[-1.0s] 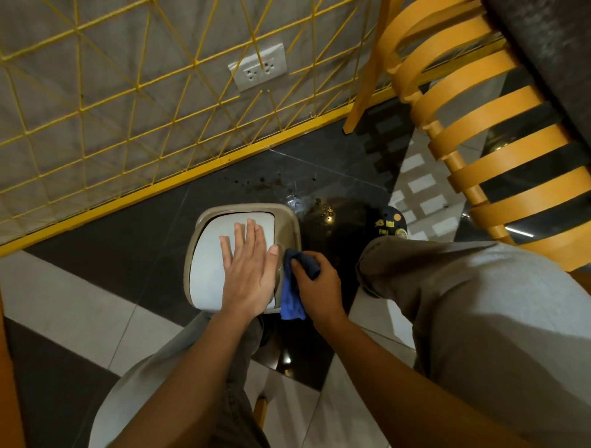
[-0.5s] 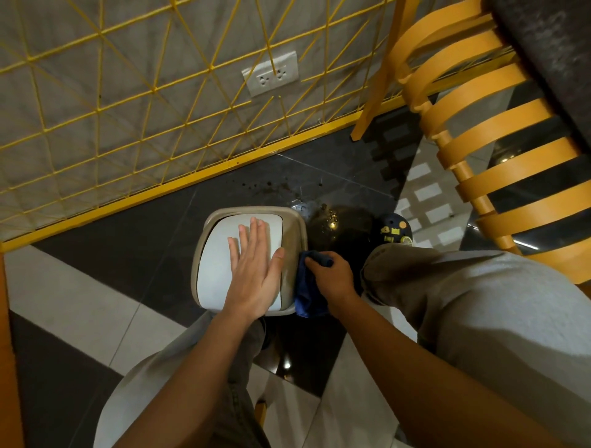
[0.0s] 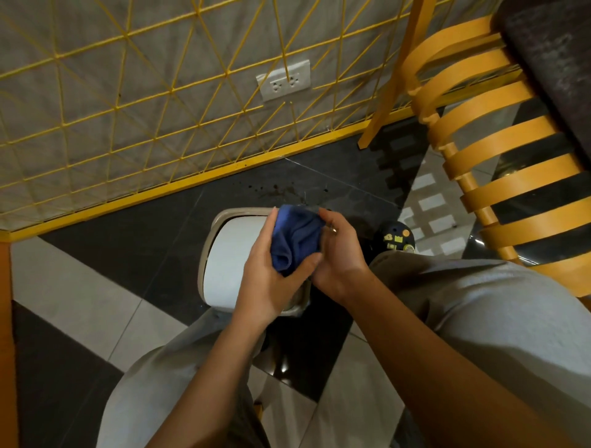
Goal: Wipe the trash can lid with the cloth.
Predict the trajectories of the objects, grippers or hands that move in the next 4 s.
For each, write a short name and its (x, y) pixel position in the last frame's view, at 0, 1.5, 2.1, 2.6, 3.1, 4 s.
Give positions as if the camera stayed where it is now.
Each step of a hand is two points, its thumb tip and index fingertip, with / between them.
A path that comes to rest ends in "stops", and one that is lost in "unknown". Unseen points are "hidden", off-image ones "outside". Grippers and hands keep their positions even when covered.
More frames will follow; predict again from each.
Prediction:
blue cloth: (295, 237) (274, 204) (240, 205) (226, 220) (260, 222) (284, 250)
left hand: (314, 251)/(277, 208) (272, 212)/(266, 205) (239, 212)/(234, 197) (225, 209)/(215, 196) (286, 245)/(237, 195) (302, 292)/(301, 272)
right hand: (315, 212)/(286, 215) (255, 301)/(265, 245) (254, 300)/(266, 245) (254, 299)/(264, 242) (263, 206)/(248, 214) (269, 243)/(281, 220)

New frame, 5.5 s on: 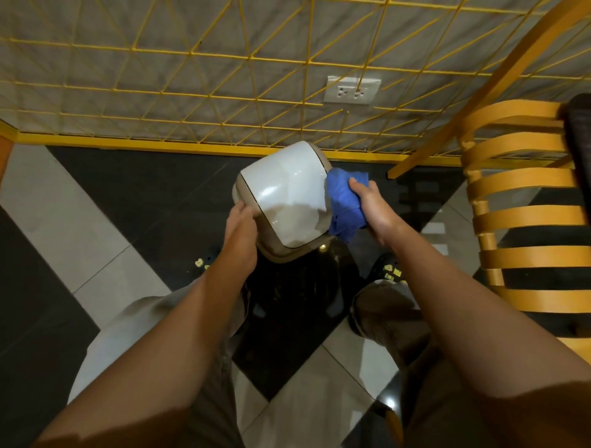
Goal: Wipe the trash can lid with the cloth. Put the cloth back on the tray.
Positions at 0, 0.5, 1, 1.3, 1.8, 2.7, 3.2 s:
blue cloth: (345, 202) (354, 203) (366, 220) (372, 217) (469, 193) outside outside
beige trash can with white lid: (287, 200) (289, 198) (297, 203) (295, 203) (298, 192) stops
left hand: (257, 213)/(254, 196) (251, 228)/(251, 199) (251, 222)/(258, 191) (253, 214)/(242, 189) (369, 185)/(374, 173) outside outside
right hand: (348, 178)/(350, 183) (359, 183)/(341, 194) (374, 200)/(349, 205) (386, 198)/(361, 204) (485, 174)/(461, 176) outside outside

